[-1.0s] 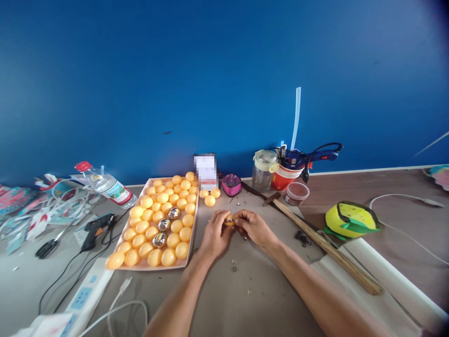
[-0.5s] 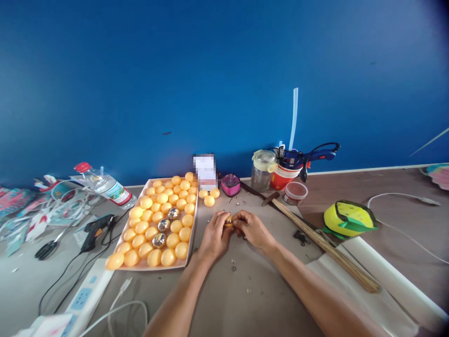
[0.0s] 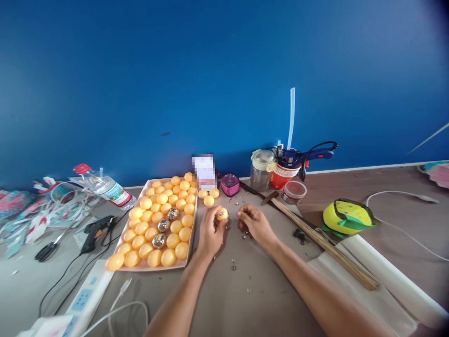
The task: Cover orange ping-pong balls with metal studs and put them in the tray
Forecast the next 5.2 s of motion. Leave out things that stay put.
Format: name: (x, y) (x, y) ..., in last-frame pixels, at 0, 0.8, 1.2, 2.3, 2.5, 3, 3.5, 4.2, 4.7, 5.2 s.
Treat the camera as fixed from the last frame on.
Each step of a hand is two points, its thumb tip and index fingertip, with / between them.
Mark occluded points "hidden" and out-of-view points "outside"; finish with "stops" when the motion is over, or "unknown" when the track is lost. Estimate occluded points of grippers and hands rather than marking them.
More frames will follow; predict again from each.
right hand: (239, 212)/(240, 216) (244, 215)/(241, 213) (246, 216)/(243, 218) (251, 219)/(248, 220) (250, 219)/(245, 219) (242, 219)/(234, 218) (241, 213)/(239, 213) (235, 220)/(235, 219) stops

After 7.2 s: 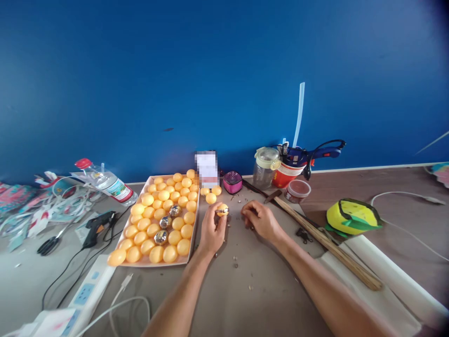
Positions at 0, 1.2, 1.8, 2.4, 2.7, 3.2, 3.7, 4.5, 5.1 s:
left hand: (224, 216)/(223, 204) (227, 218)/(225, 208) (225, 217)/(226, 207) (227, 217)/(229, 209) (229, 219)/(232, 214) (228, 218)/(230, 205) (231, 222)/(231, 214) (228, 218)/(229, 210) (231, 221)/(228, 209)
right hand: (245, 211)/(245, 214) (240, 213)/(238, 217) (240, 215)/(235, 211) (240, 216)/(237, 216) stops

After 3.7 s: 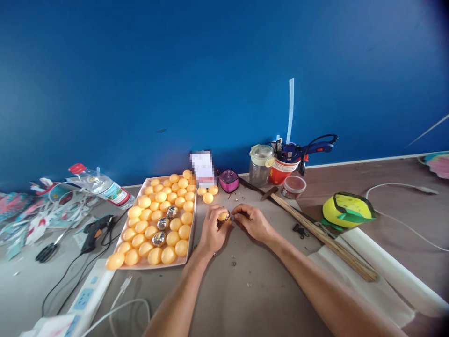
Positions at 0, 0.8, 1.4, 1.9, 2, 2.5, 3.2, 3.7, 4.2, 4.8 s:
partly studded orange ping-pong ball: (224, 215) (221, 213) (225, 212) (226, 213) (226, 213) (226, 214) (226, 215) (227, 216) (218, 210) (217, 209)
left hand: (228, 221)/(228, 213) (225, 217)/(225, 209) (228, 220)/(225, 208) (228, 220)/(227, 208) (228, 221)/(227, 209) (228, 222)/(229, 210) (228, 222)/(229, 210) (229, 222)/(231, 211) (222, 215)/(217, 202) (220, 213)/(215, 203)

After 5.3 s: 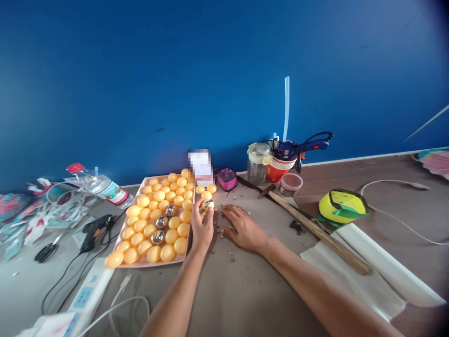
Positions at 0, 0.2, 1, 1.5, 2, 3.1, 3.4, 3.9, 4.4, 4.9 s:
partly studded orange ping-pong ball: (208, 205) (211, 207) (219, 208) (232, 205) (224, 205) (226, 206) stops
left hand: (212, 207)/(205, 199) (214, 208)/(209, 200) (222, 208)/(219, 204) (234, 207)/(232, 203) (228, 206)/(223, 201) (230, 208)/(225, 201) (231, 208)/(224, 200) (232, 208)/(227, 200) stops
right hand: (222, 229)/(219, 212) (226, 218)/(223, 208) (240, 201)/(229, 206) (243, 200)/(230, 205) (240, 201)/(237, 200) (244, 198)/(244, 202) (244, 197)/(244, 200) (238, 205)/(238, 206) stops

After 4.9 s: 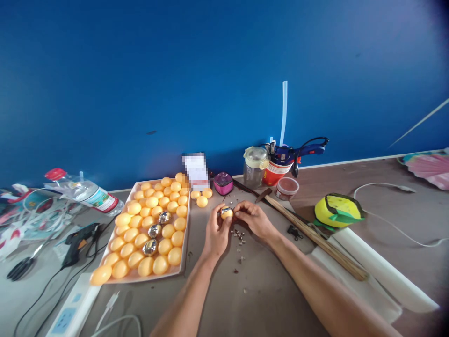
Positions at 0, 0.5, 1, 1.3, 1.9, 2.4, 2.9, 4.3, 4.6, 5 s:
partly studded orange ping-pong ball: (227, 213) (227, 214) (227, 214) (228, 214) (227, 213) (226, 213) (226, 211) (211, 209) (214, 208) (215, 209)
left hand: (231, 216)/(225, 206) (232, 217)/(226, 207) (232, 217)/(226, 207) (233, 217)/(227, 208) (231, 216)/(226, 205) (229, 216)/(225, 206) (226, 214)/(224, 205) (211, 209)/(206, 202) (214, 209)/(210, 203) (216, 209)/(211, 204)
right hand: (235, 213)/(236, 213) (235, 213)/(236, 212) (235, 212)/(237, 212) (235, 212)/(237, 212) (236, 210)/(238, 211) (236, 213)/(236, 213) (235, 213)/(235, 214) (236, 216)/(232, 216) (245, 222)/(234, 220) (241, 222)/(238, 226)

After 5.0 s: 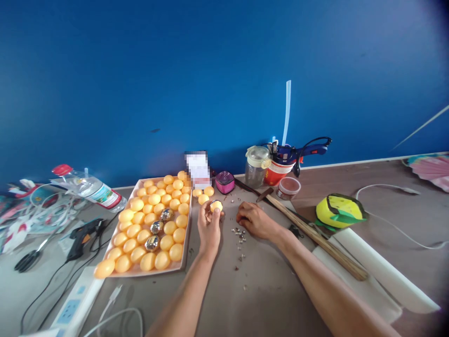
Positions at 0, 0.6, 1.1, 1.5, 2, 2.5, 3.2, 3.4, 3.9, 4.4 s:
partly studded orange ping-pong ball: (216, 207) (222, 208) (225, 208) (228, 210) (228, 212) (228, 213) (223, 208) stops
left hand: (218, 207)/(213, 202) (224, 211)/(218, 202) (227, 212)/(222, 203) (230, 213)/(226, 205) (229, 214)/(226, 206) (231, 215)/(227, 206) (225, 210)/(221, 204) stops
right hand: (242, 220)/(238, 224) (241, 210)/(236, 208) (237, 210)/(236, 210) (236, 210)/(236, 211) (235, 212)/(238, 214) (235, 209)/(238, 212) (236, 229)/(234, 231) (238, 220)/(236, 223) (234, 219)/(231, 220) (235, 216)/(232, 218)

